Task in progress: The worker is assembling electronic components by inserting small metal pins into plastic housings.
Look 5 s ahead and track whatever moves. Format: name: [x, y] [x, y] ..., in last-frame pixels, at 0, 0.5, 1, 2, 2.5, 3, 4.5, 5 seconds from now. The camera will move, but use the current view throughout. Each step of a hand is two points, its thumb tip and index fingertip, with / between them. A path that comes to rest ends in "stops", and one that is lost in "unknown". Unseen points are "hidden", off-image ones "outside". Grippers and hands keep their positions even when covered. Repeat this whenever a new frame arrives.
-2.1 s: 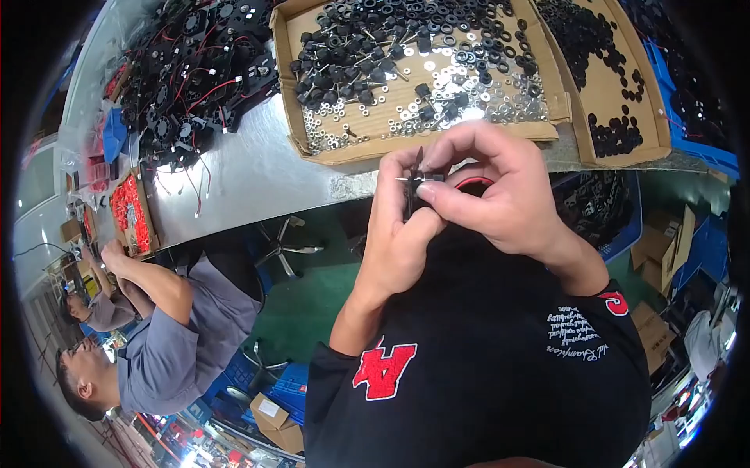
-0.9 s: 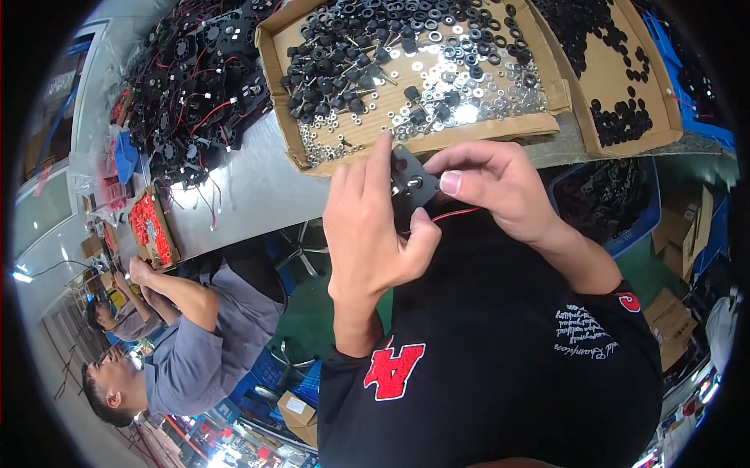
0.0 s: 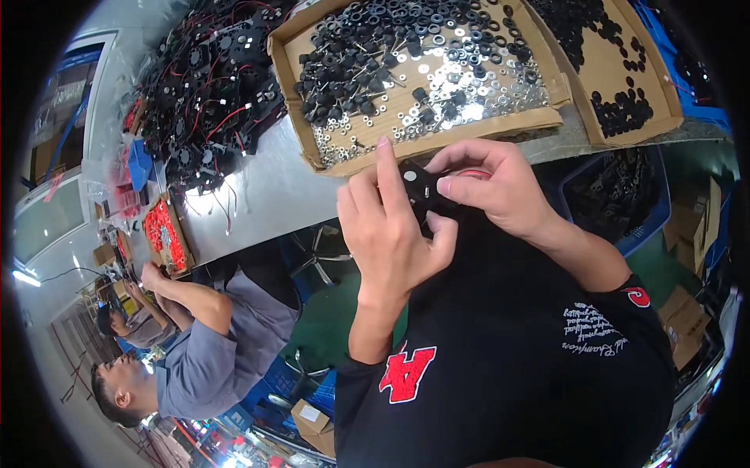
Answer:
black plastic housing with red wire: [422, 194] [423, 198] [419, 199] [423, 202] [438, 182] [438, 184] [432, 189] [424, 213]
metal pin with black knob: [427, 192] [431, 200] [427, 208] [432, 212] [447, 187] [451, 186] [444, 193] [445, 209]
left hand: [429, 209]/[384, 136] [436, 204]/[392, 144] [425, 194]/[392, 152] [436, 190]/[387, 167] [432, 187]/[398, 161] [428, 198]/[401, 161] [439, 190]/[399, 165] [423, 230]/[415, 186]
right hand: [446, 186]/[434, 167] [442, 194]/[431, 174] [438, 203]/[431, 181] [506, 54]/[511, 45] [470, 168]/[458, 147] [461, 199]/[446, 176] [458, 184]/[444, 166] [455, 195]/[442, 184]

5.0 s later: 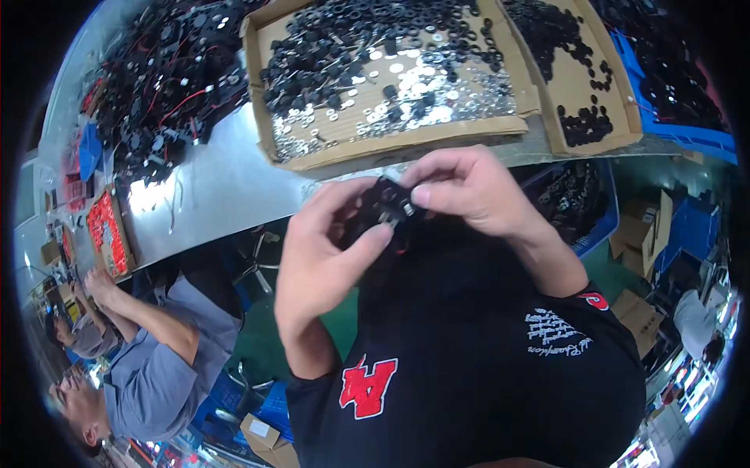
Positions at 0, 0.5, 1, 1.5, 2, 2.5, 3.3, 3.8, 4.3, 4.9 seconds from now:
black plastic housing with red wire: [386, 212] [392, 216] [383, 218] [359, 213] [360, 206] [362, 204] [361, 207] [348, 215] [343, 218] [354, 209]
metal pin with black knob: [408, 208] [409, 209] [395, 203] [368, 193] [365, 188] hidden hidden [362, 194] [351, 195] [363, 188]
black plastic ring: [407, 201] [409, 209] [395, 203] [368, 193] [365, 188] hidden hidden hidden hidden hidden
silver metal washer: hidden hidden hidden hidden hidden hidden [371, 188] [355, 193] [351, 195] [363, 188]
left hand: [385, 229]/[376, 183] [407, 233]/[403, 197] [406, 216]/[405, 197] [372, 215]/[373, 186] [375, 202]/[376, 183] [384, 200]/[379, 183] [383, 207]/[378, 185] [359, 211]/[364, 189] [342, 210]/[347, 191] [357, 204]/[363, 185]
right hand: [419, 194]/[404, 183] [418, 191]/[404, 187] [419, 153]/[411, 142] [441, 75]/[442, 64] [441, 87]/[434, 78] [384, 188]/[375, 180] [391, 189]/[376, 175] [380, 187]/[365, 174] [381, 101]/[393, 95] [398, 176]/[382, 164]

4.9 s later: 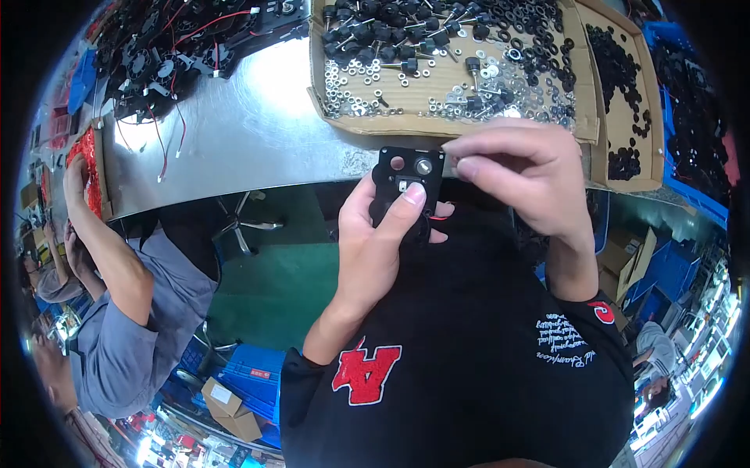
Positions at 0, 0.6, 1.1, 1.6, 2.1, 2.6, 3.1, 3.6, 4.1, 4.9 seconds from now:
metal pin with black knob: [423, 166] [427, 164] [430, 163] [430, 160] [430, 157] [430, 161] [440, 167] [434, 163] [430, 164] [422, 174]
left hand: [421, 184]/[417, 161] [433, 181]/[420, 159] [434, 186]/[421, 161] [440, 196]/[414, 161] [431, 186]/[405, 150] [424, 194]/[391, 150] [432, 199]/[405, 153] [428, 195]/[395, 148] [425, 193]/[389, 148] [371, 181]/[414, 182]
right hand: [474, 166]/[459, 148] [459, 175]/[449, 158] [457, 176]/[455, 162] [456, 183]/[464, 167] [448, 181]/[460, 163] [440, 194]/[457, 172] [440, 194]/[459, 159] [438, 190]/[459, 154] [437, 197]/[448, 148] [447, 185]/[435, 153]

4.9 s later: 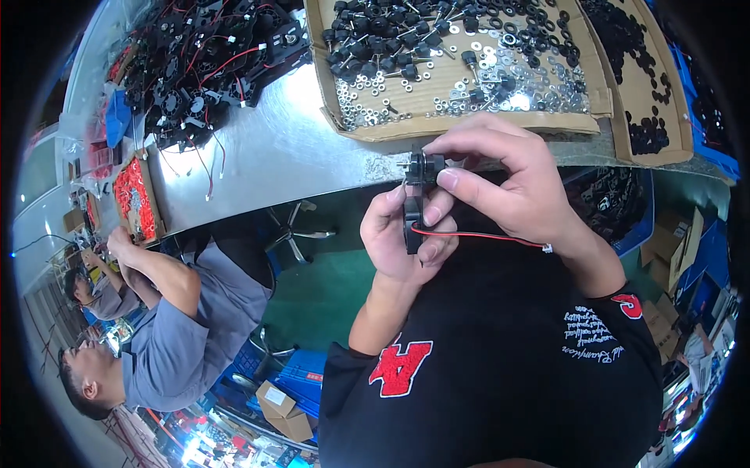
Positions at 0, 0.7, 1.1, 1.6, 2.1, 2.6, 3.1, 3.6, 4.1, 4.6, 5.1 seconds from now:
black plastic housing with red wire: [416, 199] [377, 178] [192, 67] hidden hidden hidden hidden hidden hidden hidden hidden
black plastic housing with red wire: hidden hidden hidden hidden hidden [424, 141] [367, 160] [368, 171] [391, 165] [380, 169] [398, 172]
metal pin with black knob: [431, 172] [377, 144] hidden hidden hidden hidden hidden hidden hidden hidden hidden
left hand: [389, 184]/[426, 181] [365, 170]/[385, 145] [211, 73]/[194, 70] [287, 102]/[241, 109] [332, 172]/[308, 165] [452, 147]/[440, 121] [384, 167]/[348, 140] [414, 169]/[345, 140] [426, 172]/[367, 128] [407, 179]/[376, 128] [421, 184]/[437, 143]
right hand: [455, 179]/[439, 151] [500, 178]/[489, 149] [509, 177]/[509, 152] unknown

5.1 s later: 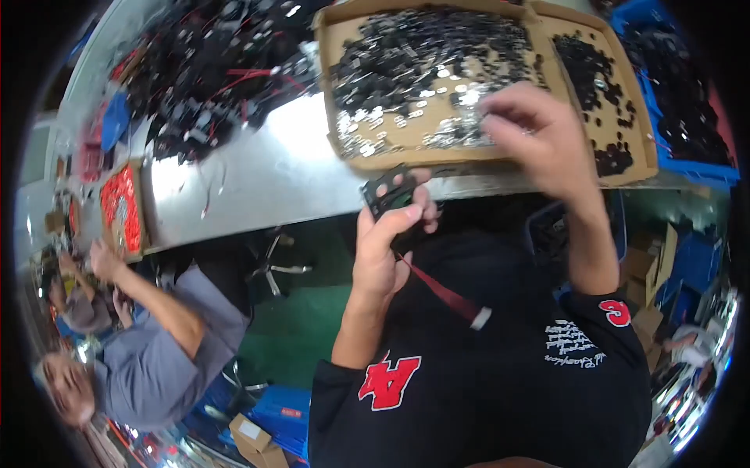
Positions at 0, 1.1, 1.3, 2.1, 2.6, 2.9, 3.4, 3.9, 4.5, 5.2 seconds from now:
black plastic housing with red wire: [390, 199] [419, 192] [416, 193] [425, 205] [428, 207] [431, 206] [442, 210] [447, 172] [451, 193] [450, 194]
metal pin with black knob: hidden [464, 195] [463, 193] [476, 204] [479, 206] [484, 205] [496, 188] [463, 184] [474, 187] [460, 185]
black plastic ring: hidden hidden hidden [491, 196] [490, 202] [487, 204] [496, 179] hidden hidden hidden
left hand: [412, 209]/[424, 175] [463, 199]/[447, 169] [461, 196]/[442, 169] [476, 211]/[455, 183] [481, 214]/[457, 183] [484, 213]/[463, 185] [408, 186]/[461, 177] [433, 167]/[459, 167] [418, 179]/[456, 163] [433, 178]/[452, 168]
right hand: [494, 124]/[487, 109] [599, 127]/[600, 122] [598, 124]/[603, 125] [506, 204]/[500, 183] [508, 207]/[498, 188] [498, 212]/[485, 195] [512, 186]/[493, 171] [475, 197]/[466, 163] [467, 208]/[460, 170] [480, 194]/[471, 167]

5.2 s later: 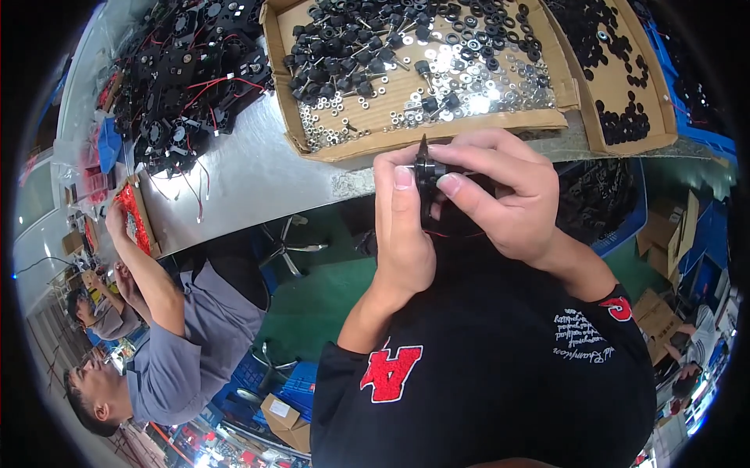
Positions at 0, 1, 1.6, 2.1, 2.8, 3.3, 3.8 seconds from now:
black plastic housing with red wire: [422, 183] [424, 192] [405, 197] [402, 196] [407, 186] [407, 195] [403, 193]
metal pin with black knob: [431, 172] [449, 182] [419, 184] [416, 180] [426, 167] [422, 171] [415, 168]
left hand: [397, 168]/[428, 149] [444, 204]/[436, 165] [425, 211]/[421, 177] [419, 204]/[412, 166] [430, 195]/[422, 163] [425, 205]/[423, 166] [421, 203]/[410, 164]
right hand: [457, 180]/[444, 149] [465, 169]/[448, 158] [448, 136]/[443, 128] [486, 51]/[486, 38] [449, 173]/[436, 149] [447, 175]/[435, 151] [473, 59]/[477, 49]

